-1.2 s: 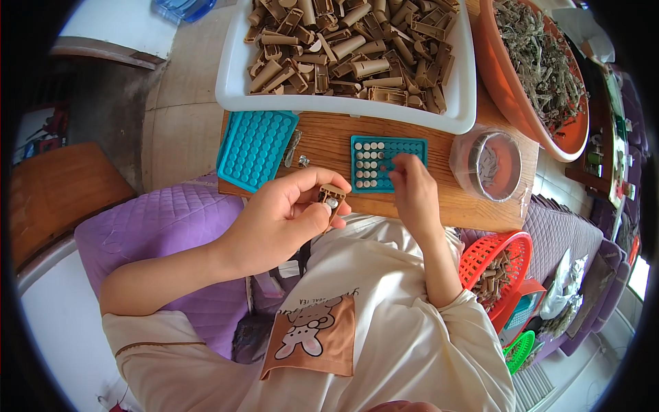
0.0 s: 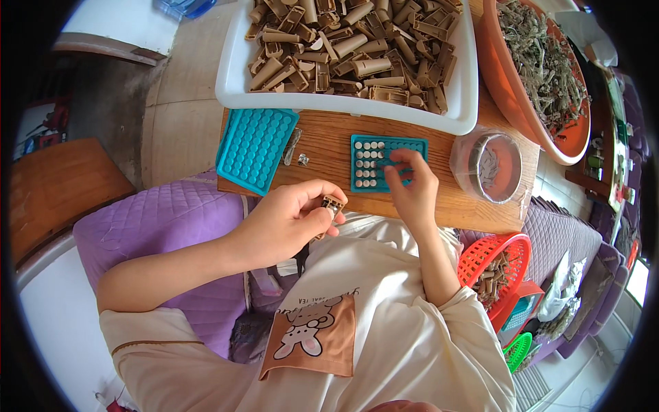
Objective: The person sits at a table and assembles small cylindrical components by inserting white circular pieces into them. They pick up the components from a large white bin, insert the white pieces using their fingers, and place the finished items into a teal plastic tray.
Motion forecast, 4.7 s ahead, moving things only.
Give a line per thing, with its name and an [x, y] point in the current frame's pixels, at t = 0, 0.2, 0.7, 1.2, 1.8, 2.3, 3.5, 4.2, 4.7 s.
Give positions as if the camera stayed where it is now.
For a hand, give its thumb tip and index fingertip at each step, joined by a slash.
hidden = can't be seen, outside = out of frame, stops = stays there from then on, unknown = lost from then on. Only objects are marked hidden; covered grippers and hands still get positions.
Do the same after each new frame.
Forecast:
brown plastic half-shell with wire bundle: [331, 208] [331, 209] [337, 207] [325, 214] [336, 223] [318, 206] [296, 162] [316, 150] [316, 156]
brown plastic half-shell cover: hidden hidden hidden hidden hidden hidden [306, 176] [327, 159] [334, 166]
small silver button battery: [386, 165] [387, 164] [352, 209] hidden hidden hidden hidden hidden hidden
left hand: [330, 213]/[342, 206] [332, 213]/[344, 206] [332, 217]/[347, 201] [322, 220]/[329, 208] [336, 239]/[348, 222] [323, 206]/[335, 187] [289, 145]/[302, 127] [316, 161]/[322, 133] [327, 175]/[330, 135]
right hand: [391, 170]/[395, 157] [388, 168]/[392, 156] [357, 209]/[365, 205] [337, 222]/[339, 208] [372, 156]/[370, 104] [423, 31]/[419, 16] [320, 195]/[326, 169] [330, 179]/[340, 158] [331, 180]/[340, 161]

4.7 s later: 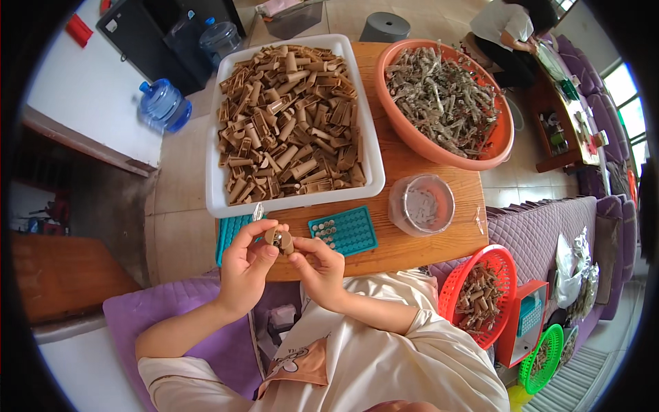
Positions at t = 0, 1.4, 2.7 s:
brown plastic half-shell with wire bundle: [274, 239] [281, 272] [267, 250]
brown plastic half-shell cover: [286, 243] [283, 281] [272, 248]
left hand: [277, 247]/[276, 224] [296, 288]/[290, 247] [258, 244]/[269, 231]
right hand: [290, 254]/[294, 240] [287, 275]/[292, 257] [285, 264]/[276, 265]

